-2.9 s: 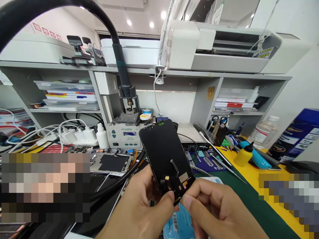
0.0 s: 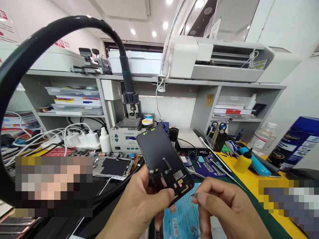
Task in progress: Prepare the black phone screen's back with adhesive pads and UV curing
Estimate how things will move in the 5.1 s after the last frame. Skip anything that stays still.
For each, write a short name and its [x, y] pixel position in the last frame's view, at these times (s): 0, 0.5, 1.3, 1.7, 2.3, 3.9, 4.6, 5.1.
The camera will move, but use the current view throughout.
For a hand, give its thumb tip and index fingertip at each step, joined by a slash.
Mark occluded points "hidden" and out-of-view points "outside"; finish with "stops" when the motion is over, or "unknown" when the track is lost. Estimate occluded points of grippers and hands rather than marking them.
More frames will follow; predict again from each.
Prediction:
black phone screen: [164, 164] [161, 163] [163, 164] [122, 143] [100, 146] [148, 152] [151, 153] [154, 156]
small black adhesive strip: [194, 196] hidden hidden [187, 186] hidden hidden hidden hidden
left hand: [181, 187]/[173, 181] [175, 185]/[169, 178] [175, 186]/[171, 178] [143, 158]/[135, 159] [121, 149]/[121, 151] [170, 175]/[160, 171] unknown

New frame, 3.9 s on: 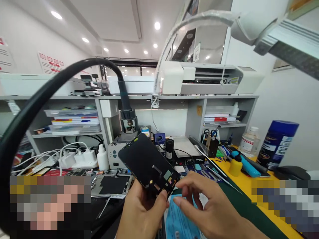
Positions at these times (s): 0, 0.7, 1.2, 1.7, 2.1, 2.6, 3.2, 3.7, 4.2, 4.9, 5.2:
black phone screen: [149, 165] [151, 166] [154, 168] [157, 170] [158, 172] [160, 173] [161, 173] [163, 174] stops
right hand: [177, 197]/[176, 191] [180, 196]/[177, 195] [183, 200]/[181, 205] [185, 202]/[185, 206] [187, 201]/[189, 203] [189, 203]/[191, 201] [190, 205]/[190, 208] [191, 208]/[193, 207] [198, 213]/[195, 200] [192, 204]/[199, 194] [193, 204]/[199, 193]

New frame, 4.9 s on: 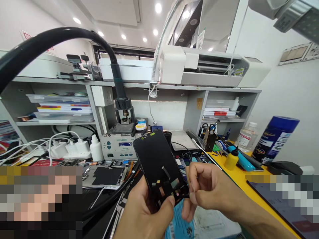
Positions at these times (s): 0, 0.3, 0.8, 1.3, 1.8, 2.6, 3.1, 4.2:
black phone screen: [160, 168] [160, 167] [160, 169] [159, 168] [159, 168] [152, 163] [145, 161] [149, 162]
left hand: [181, 195]/[172, 185] [181, 194]/[171, 184] [182, 191]/[172, 181] [180, 191]/[171, 176] [180, 192]/[169, 182] [173, 182]/[163, 180] [166, 177]/[157, 182] [166, 177]/[158, 180]
right hand: [188, 198]/[195, 188] [189, 198]/[196, 188] [194, 199]/[196, 185] [192, 197]/[197, 185] [191, 193]/[198, 183] [181, 196]/[185, 194] [183, 190]/[180, 184] [193, 172]/[190, 174]

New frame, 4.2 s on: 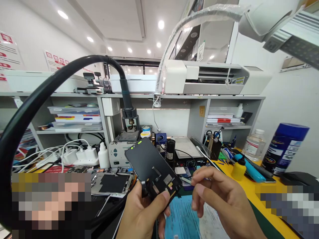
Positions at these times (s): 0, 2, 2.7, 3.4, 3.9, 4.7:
right hand: [197, 181]/[193, 184] [183, 194]/[184, 194] [182, 189]/[183, 203] [187, 198]/[182, 193] [188, 204]/[177, 189] [187, 205]/[173, 192]

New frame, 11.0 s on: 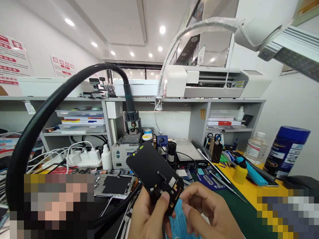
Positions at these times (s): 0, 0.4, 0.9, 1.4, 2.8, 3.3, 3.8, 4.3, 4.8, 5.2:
black phone screen: hidden [154, 177] [154, 177] [159, 178] [190, 166] [187, 168] [190, 168] [190, 168] [189, 168] [191, 170]
right hand: [179, 206]/[179, 204] [181, 219]/[170, 208] [187, 208]/[173, 198] [187, 187]/[186, 184] [180, 189]/[181, 198] [178, 192]/[179, 201] [179, 191]/[179, 200] [178, 192]/[181, 203] [177, 193]/[178, 200] [176, 195]/[182, 208]

